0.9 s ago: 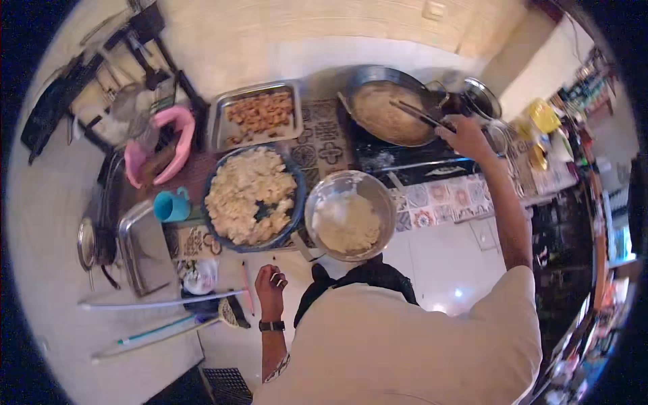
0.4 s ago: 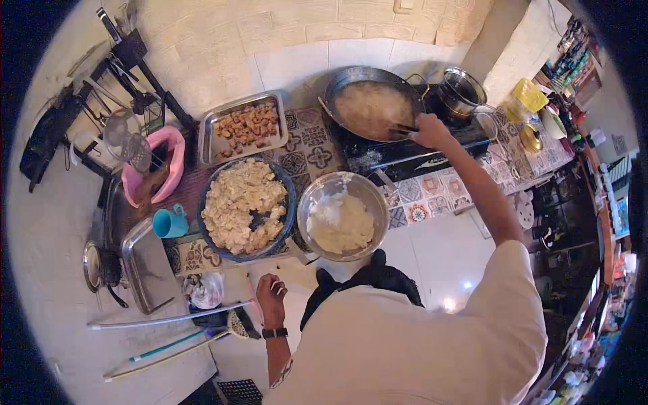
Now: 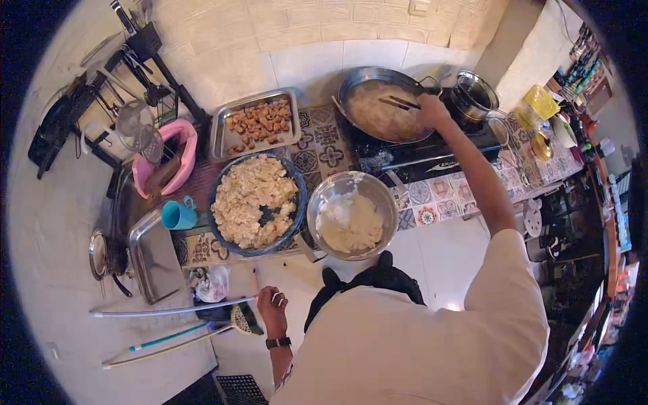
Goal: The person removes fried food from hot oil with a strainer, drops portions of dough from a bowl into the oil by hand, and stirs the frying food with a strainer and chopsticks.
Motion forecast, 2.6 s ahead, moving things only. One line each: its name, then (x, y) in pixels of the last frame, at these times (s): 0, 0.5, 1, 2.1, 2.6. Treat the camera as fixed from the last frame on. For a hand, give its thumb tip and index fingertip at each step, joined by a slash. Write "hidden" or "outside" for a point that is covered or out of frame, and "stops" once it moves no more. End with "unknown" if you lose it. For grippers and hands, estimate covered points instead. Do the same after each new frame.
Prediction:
dark tongs (chopstick-like pair): (403, 104) (405, 110) (418, 125) (412, 127) (387, 111)
left hand: (267, 289)/(271, 290) (265, 287)/(269, 288) (270, 280)/(274, 281) (273, 281)/(275, 281) (274, 274)/(278, 274)
right hand: (411, 110)/(423, 107) (413, 113)/(427, 112) (432, 135)/(442, 125) (424, 135)/(428, 126) (397, 115)/(409, 113)

